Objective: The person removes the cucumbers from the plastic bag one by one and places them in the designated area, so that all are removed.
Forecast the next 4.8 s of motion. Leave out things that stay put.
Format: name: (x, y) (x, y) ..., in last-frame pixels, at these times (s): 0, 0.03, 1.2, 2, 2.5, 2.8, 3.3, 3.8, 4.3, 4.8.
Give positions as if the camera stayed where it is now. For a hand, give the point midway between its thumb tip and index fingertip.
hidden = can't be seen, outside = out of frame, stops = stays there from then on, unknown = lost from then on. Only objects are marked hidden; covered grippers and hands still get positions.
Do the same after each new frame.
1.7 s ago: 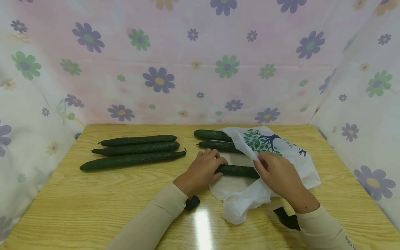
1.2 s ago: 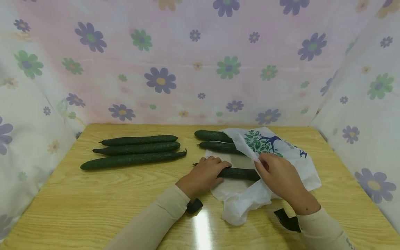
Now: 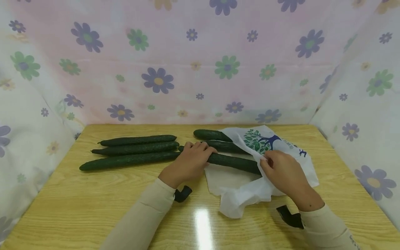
green cucumber: (226, 160) (226, 160) (185, 153) (154, 166) (145, 170) (142, 169) (142, 170) (138, 170) stops
left hand: (218, 160) (217, 159) (168, 154) (138, 171) (129, 175) (127, 174) (129, 175) (169, 159) (215, 152) (227, 151)

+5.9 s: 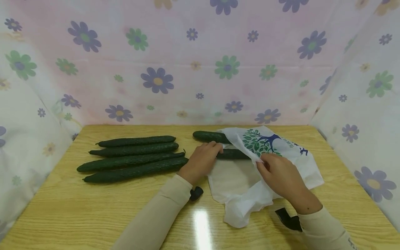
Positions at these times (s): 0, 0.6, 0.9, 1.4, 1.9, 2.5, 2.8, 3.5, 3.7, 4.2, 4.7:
green cucumber: (235, 154) (239, 159) (239, 158) (234, 153) (206, 152) (172, 163) (160, 169) (143, 183) (139, 183) stops
left hand: (223, 154) (228, 159) (229, 157) (217, 152) (184, 152) (144, 165) (133, 173) (117, 187) (114, 188) stops
right hand: (265, 168) (266, 167) (266, 167) (272, 164) stops

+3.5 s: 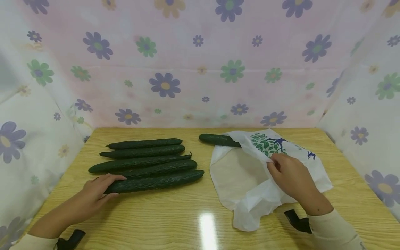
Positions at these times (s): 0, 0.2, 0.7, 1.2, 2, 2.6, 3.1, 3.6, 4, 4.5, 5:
green cucumber: (152, 183) (148, 183) (146, 184) (146, 183) (142, 185) stops
left hand: (126, 187) (124, 188) (121, 189) (123, 190) (157, 173) (194, 149) (218, 143) (222, 139) unknown

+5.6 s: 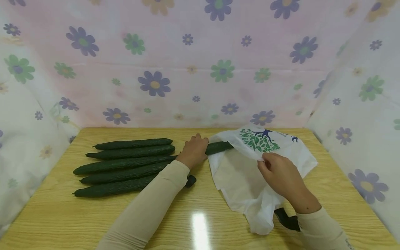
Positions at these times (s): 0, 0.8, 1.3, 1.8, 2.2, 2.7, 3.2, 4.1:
green cucumber: (220, 147) (223, 145) (215, 149) (183, 139) (158, 129) (152, 131) (150, 134) (148, 134)
left hand: (212, 151) (212, 148) (199, 151) (162, 142) (141, 134) (137, 133) stops

